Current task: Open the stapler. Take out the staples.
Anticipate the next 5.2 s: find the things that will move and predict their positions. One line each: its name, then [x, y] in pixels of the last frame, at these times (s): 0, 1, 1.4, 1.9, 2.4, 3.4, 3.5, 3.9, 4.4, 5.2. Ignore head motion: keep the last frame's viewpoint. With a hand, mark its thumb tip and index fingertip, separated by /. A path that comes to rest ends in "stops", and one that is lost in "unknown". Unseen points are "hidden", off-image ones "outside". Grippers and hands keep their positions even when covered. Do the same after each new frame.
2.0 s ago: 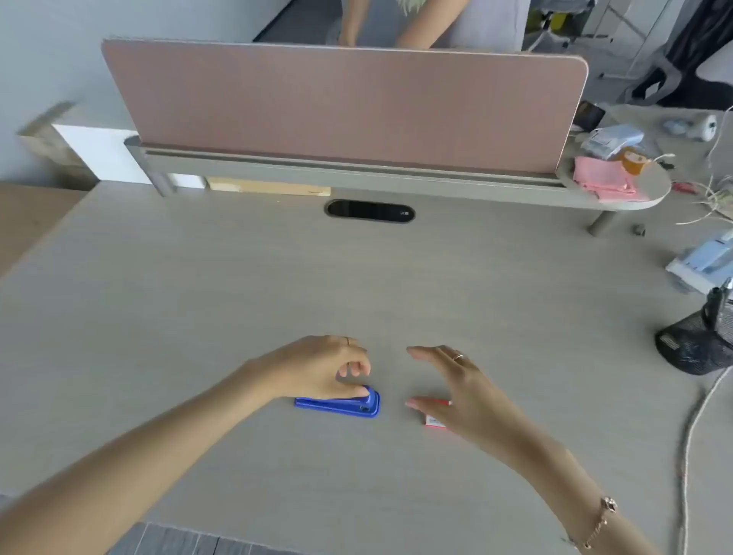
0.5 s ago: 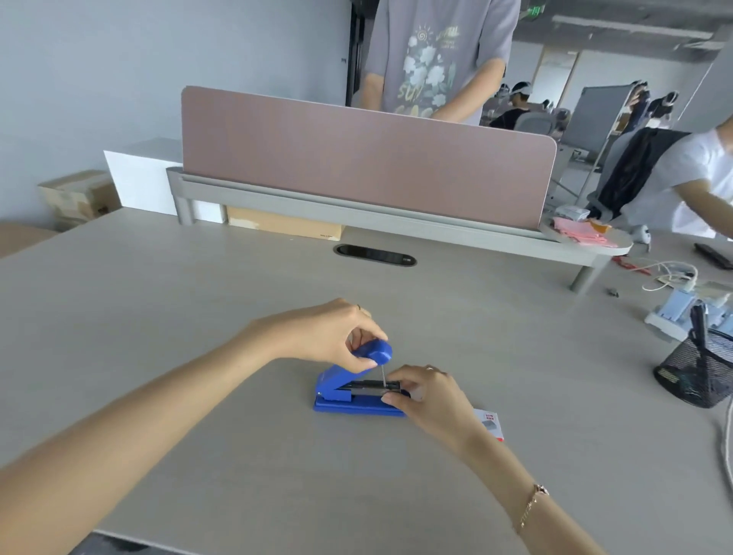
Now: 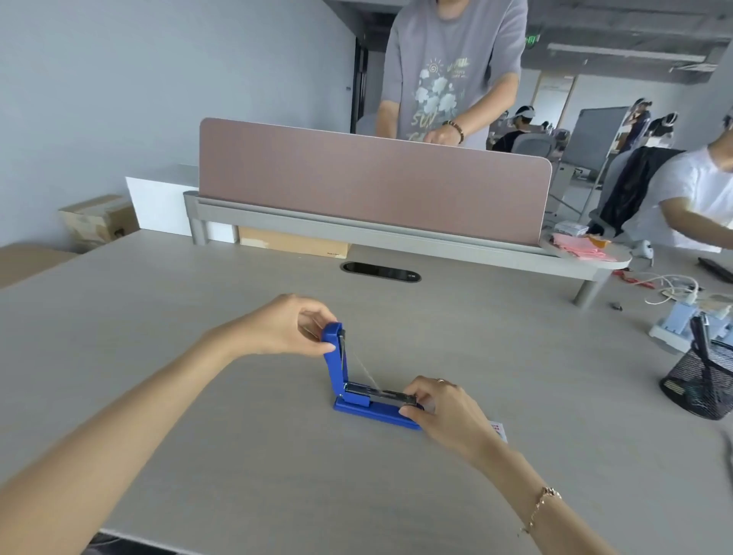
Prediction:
blue stapler: [361, 395] [371, 418] stops
red and white staple box: [496, 431] [496, 431] [485, 438] [498, 434] [502, 432] [511, 444] [511, 444] [515, 446] [523, 451] [529, 458]
left hand: [327, 349]/[336, 335] [348, 384]/[345, 362] [439, 418]/[439, 390] [468, 438]/[460, 413] [470, 435]/[459, 409] [462, 436]/[447, 413] [459, 435]/[445, 413] [458, 437]/[445, 410] [457, 426]/[452, 413] [458, 406]/[447, 406]
right hand: [403, 405]/[405, 400] [465, 409]/[459, 385] [482, 438]/[480, 411] [491, 444]/[488, 418] [492, 440]/[492, 416] [503, 444]/[500, 420] stops

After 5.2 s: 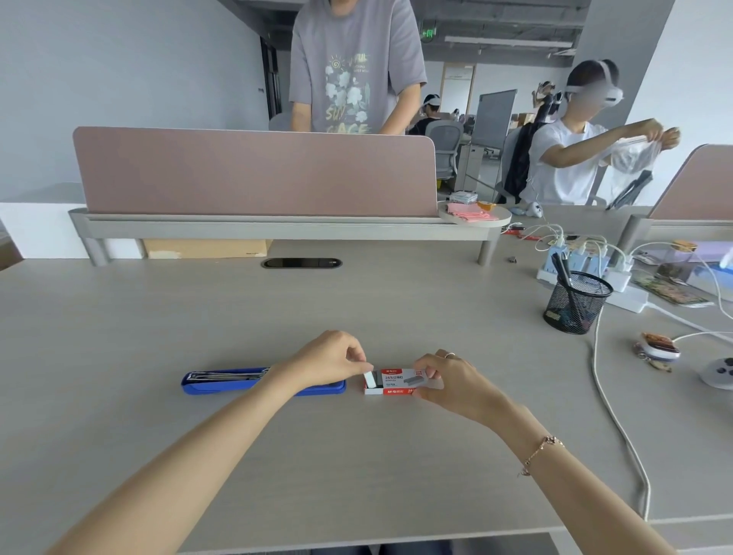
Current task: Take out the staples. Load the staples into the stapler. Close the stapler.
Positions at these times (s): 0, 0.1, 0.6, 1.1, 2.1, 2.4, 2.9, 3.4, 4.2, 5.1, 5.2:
blue stapler: [286, 383] [286, 383] [286, 383] [286, 383] [286, 383] [286, 383] [273, 384] [271, 383] [290, 376] [298, 375] [297, 374]
red and white staple box: [402, 381] [399, 382] [385, 383] stops
silver strip of staples: [370, 378] [368, 377] [357, 368] [336, 363] [324, 366] [322, 367] [318, 369] [318, 369] [318, 369] hidden hidden
left hand: [372, 365]/[363, 368] [370, 363]/[361, 367] [354, 350]/[350, 358] [330, 357]/[325, 356] [322, 371]/[318, 367] [313, 371]/[315, 366] [219, 395]/[221, 381] [204, 373]/[207, 361] [303, 357]/[302, 345] [301, 373]/[305, 358] [298, 374]/[302, 360]
right hand: [416, 390]/[414, 371] [414, 391]/[412, 366] [361, 371]/[365, 361] [341, 361]/[342, 352] [332, 364]/[330, 359] [336, 373]/[336, 366] [329, 385]/[334, 370] [330, 384]/[335, 369] [332, 383]/[337, 373] [325, 370]/[331, 354] [324, 360]/[326, 340]

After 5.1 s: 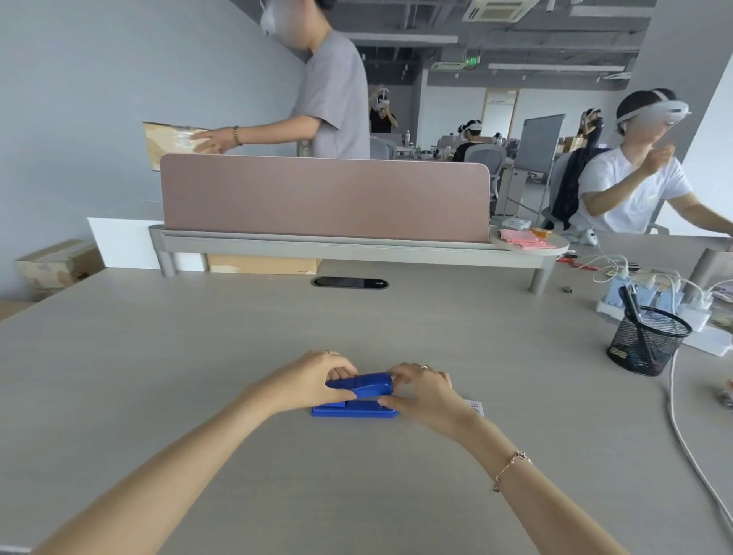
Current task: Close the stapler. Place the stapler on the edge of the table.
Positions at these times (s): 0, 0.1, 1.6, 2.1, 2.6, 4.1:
blue stapler: [357, 396] [357, 396] [354, 398] [352, 398] [353, 397] [374, 287]
left hand: [355, 394]/[358, 379] [352, 395]/[355, 380] [338, 402]/[346, 389] [325, 407]/[332, 393] [326, 403]/[330, 393] [357, 295]/[358, 287]
right hand: [379, 393]/[384, 377] [379, 382]/[381, 362] [382, 400]/[381, 388] [378, 417]/[395, 410] [378, 410]/[394, 411] [389, 297]/[395, 292]

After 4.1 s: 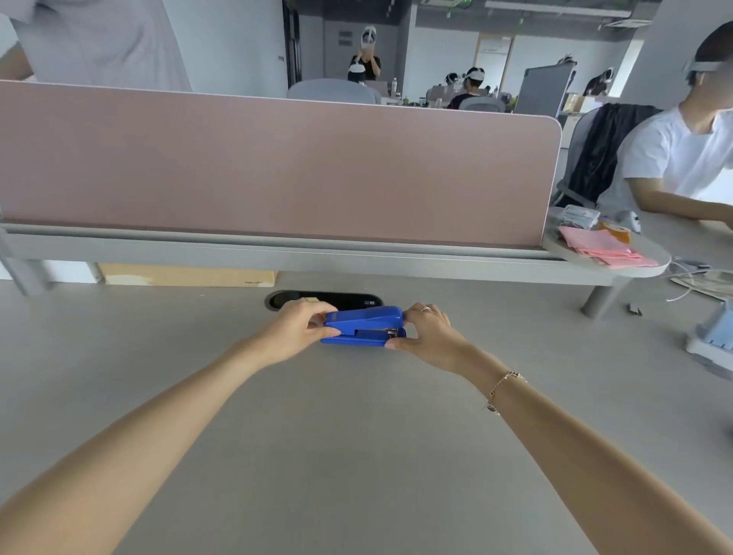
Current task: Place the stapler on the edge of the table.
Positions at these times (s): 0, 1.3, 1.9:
blue stapler: [363, 326] [364, 307] [364, 307]
left hand: [335, 333]/[336, 318] [342, 314]/[342, 304] [330, 320]/[332, 297]
right hand: [386, 339]/[394, 324] [385, 320]/[391, 310] [390, 327]/[398, 309]

